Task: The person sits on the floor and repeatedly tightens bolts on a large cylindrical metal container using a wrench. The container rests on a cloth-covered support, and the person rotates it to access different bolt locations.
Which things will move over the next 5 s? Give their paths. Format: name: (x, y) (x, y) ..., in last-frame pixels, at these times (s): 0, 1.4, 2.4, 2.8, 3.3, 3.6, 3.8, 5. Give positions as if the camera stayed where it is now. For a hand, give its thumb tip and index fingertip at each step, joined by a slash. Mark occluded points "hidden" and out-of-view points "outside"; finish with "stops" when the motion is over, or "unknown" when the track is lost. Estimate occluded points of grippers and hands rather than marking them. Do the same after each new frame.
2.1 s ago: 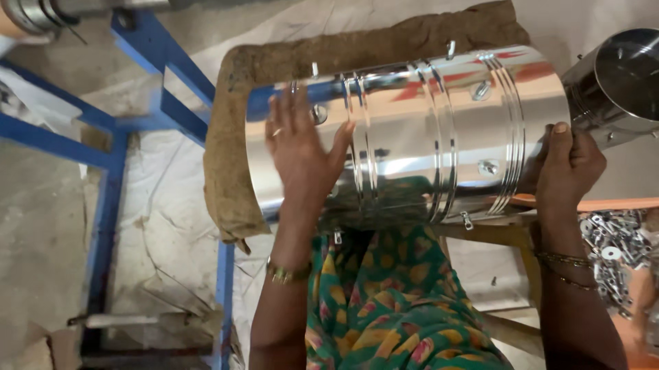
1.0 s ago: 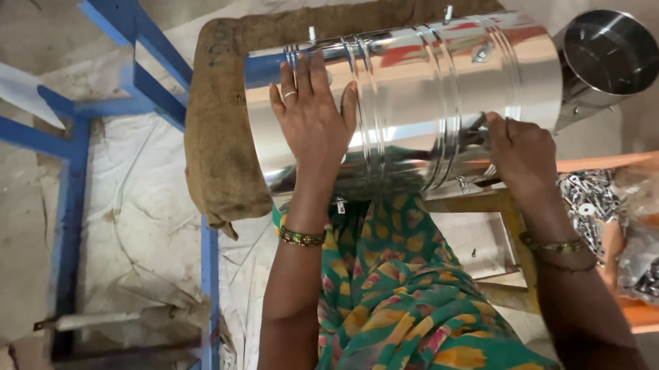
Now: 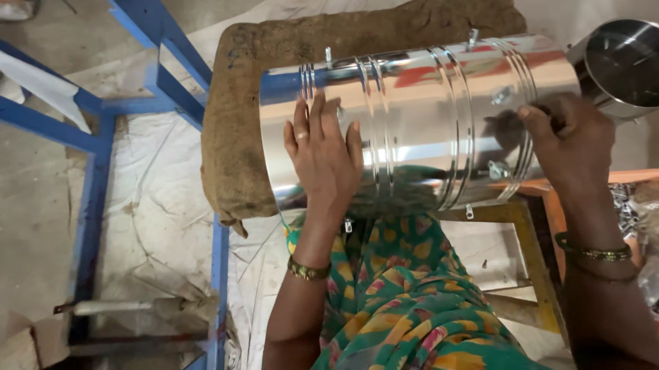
shiny ribbed steel cylinder with bolts: (418, 127) (436, 123) (434, 108) (427, 118) (424, 117) (429, 117) (431, 114) (425, 118)
left hand: (354, 124)/(334, 99) (351, 149)/(343, 137) (277, 143)/(283, 158) (279, 116)/(254, 112) (277, 120)/(272, 133) (278, 119)/(273, 135) (280, 117)/(273, 133) (293, 144)/(291, 139)
right hand: (521, 117)/(526, 117) (514, 129)/(517, 118) (584, 109)/(578, 101) (551, 123)/(569, 100) (500, 143)/(498, 132) (495, 141)/(504, 140) (496, 142)/(505, 133) (514, 97)/(523, 105)

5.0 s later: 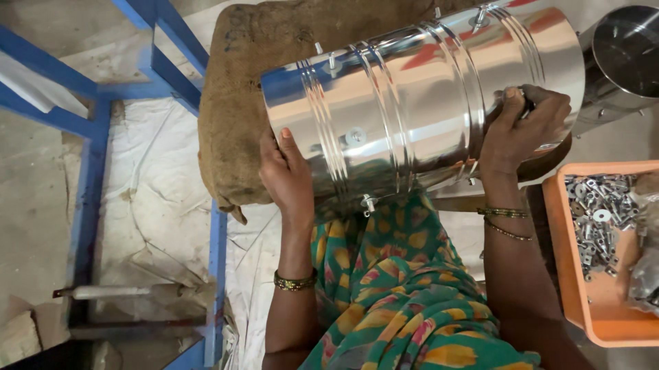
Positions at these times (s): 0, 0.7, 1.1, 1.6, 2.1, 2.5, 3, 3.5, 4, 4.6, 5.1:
shiny ribbed steel cylinder with bolts: (422, 107) (429, 113) (426, 86) (409, 88) (412, 87) (409, 90) (411, 95) (423, 117) (430, 94) (415, 86) (413, 86)
left hand: (285, 133)/(284, 128) (280, 136)/(288, 155) (263, 139)/(276, 153) (255, 94)/(257, 112) (257, 95)/(258, 109) (254, 97)/(258, 107) (260, 99)/(257, 117) (265, 168)/(271, 175) (266, 126)/(271, 139) (256, 107)/(264, 134) (253, 112)/(261, 131)
right hand: (516, 85)/(526, 94) (597, 53)/(576, 75) (598, 100)/(576, 105) (563, 129)/(575, 119) (494, 104)/(488, 88) (485, 98)/(486, 97) (523, 85)/(525, 67) (594, 73)/(578, 72) (588, 93)/(574, 110) (494, 97)/(497, 75) (488, 97)/(488, 91)

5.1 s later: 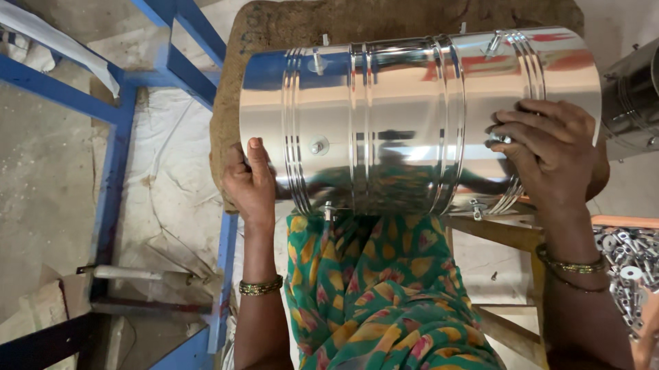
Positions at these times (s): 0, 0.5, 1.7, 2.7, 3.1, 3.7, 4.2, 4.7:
shiny ribbed steel cylinder with bolts: (418, 124) (419, 132) (428, 138) (420, 118) (417, 114) (413, 122) stops
left hand: (254, 139)/(262, 155) (259, 143)/(270, 162) (257, 161)/(257, 163) (258, 97)/(252, 109) (262, 94)/(251, 105) (265, 111)/(250, 118) (264, 118)/(255, 136) (266, 129)/(257, 144)
right hand: (500, 141)/(501, 134) (517, 130)/(523, 112) (604, 140)/(599, 136) (498, 148)/(493, 132) (492, 138)/(496, 133) (487, 144)/(498, 141) (502, 163)/(520, 158) (505, 167)/(526, 178)

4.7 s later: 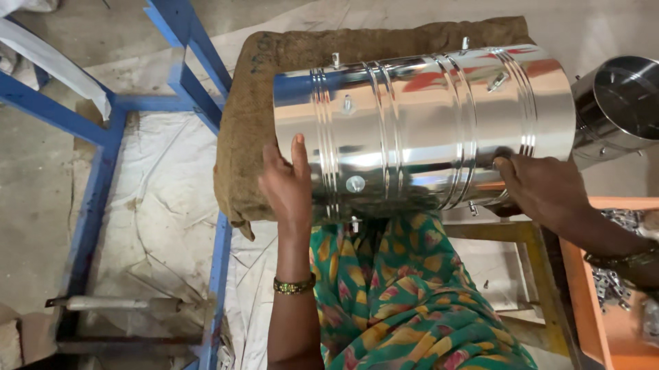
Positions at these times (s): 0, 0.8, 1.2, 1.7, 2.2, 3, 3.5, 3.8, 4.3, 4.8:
shiny ribbed steel cylinder with bolts: (422, 135) (435, 133) (441, 118) (429, 120) (425, 116) (421, 122) (420, 132) (428, 143) (428, 140) (429, 138)
left hand: (298, 138)/(286, 153) (298, 164)/(296, 174) (296, 139)/(288, 136) (294, 138)/(293, 160) (297, 134)/(288, 158) (303, 119)/(295, 140) (299, 163)/(294, 176) (300, 192)/(294, 189) (304, 147)/(285, 165) (305, 148)/(281, 146)
right hand: (500, 169)/(516, 178) (575, 120)/(579, 115) (577, 116)/(563, 128) (559, 125)/(566, 120) (504, 147)/(491, 124) (513, 128)/(520, 118) (498, 163)/(511, 170) (492, 218)/(506, 218) (512, 175)/(531, 161) (532, 170)/(530, 156)

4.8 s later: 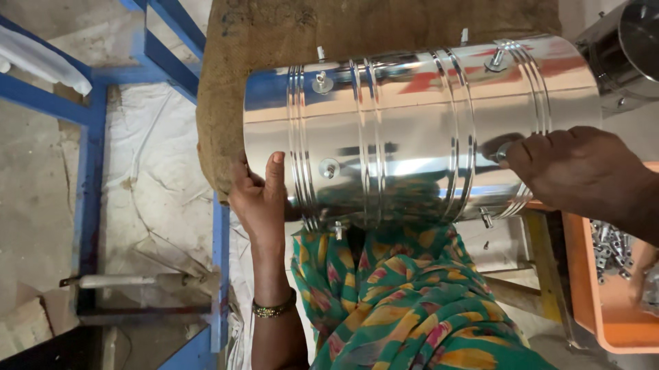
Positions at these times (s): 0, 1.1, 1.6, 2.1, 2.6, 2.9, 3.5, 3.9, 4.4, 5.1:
shiny ribbed steel cylinder with bolts: (420, 136) (433, 145) (417, 117) (420, 120) (422, 121) (424, 120) (424, 147) (432, 178) (425, 117) (429, 126)
left hand: (278, 156)/(253, 152) (263, 186)/(263, 188) (259, 160)/(263, 165) (266, 161)/(265, 162) (274, 162)/(272, 170) (277, 161)/(277, 172) (279, 216)/(278, 226) (281, 234)/(282, 246) (266, 162)/(271, 181) (281, 172)/(279, 196)
right hand: (539, 166)/(537, 150) (631, 109)/(602, 128) (591, 102)/(571, 107) (516, 149)/(509, 118) (547, 142)/(529, 115) (551, 144)/(543, 133) (573, 62)/(579, 69) (619, 127)/(601, 152) (599, 96)/(587, 109) (527, 164)/(531, 186)

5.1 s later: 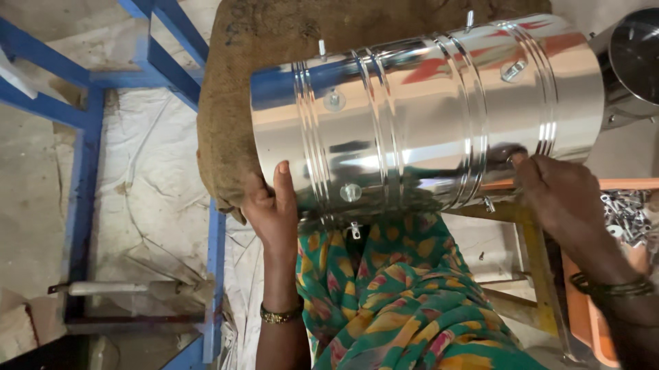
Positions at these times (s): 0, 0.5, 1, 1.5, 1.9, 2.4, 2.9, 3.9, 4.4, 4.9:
shiny ribbed steel cylinder with bolts: (424, 123) (425, 128) (436, 159) (431, 120) (418, 110) (419, 113) (414, 116) (427, 127) (410, 116) (408, 119)
left hand: (281, 165)/(278, 189) (286, 181)/(283, 203) (286, 216)/(288, 224) (273, 153)/(271, 169) (269, 133)/(265, 155) (276, 133)/(266, 161) (276, 137)/(267, 166) (261, 160)/(261, 166) (260, 145)/(259, 155) (265, 138)/(261, 152)
right hand: (518, 161)/(522, 184) (517, 173)/(508, 199) (616, 114)/(608, 128) (597, 98)/(577, 111) (576, 99)/(586, 86) (500, 148)/(516, 159) (501, 136)/(511, 163) (603, 110)/(585, 129) (555, 135)/(567, 119) (505, 167)/(513, 161)

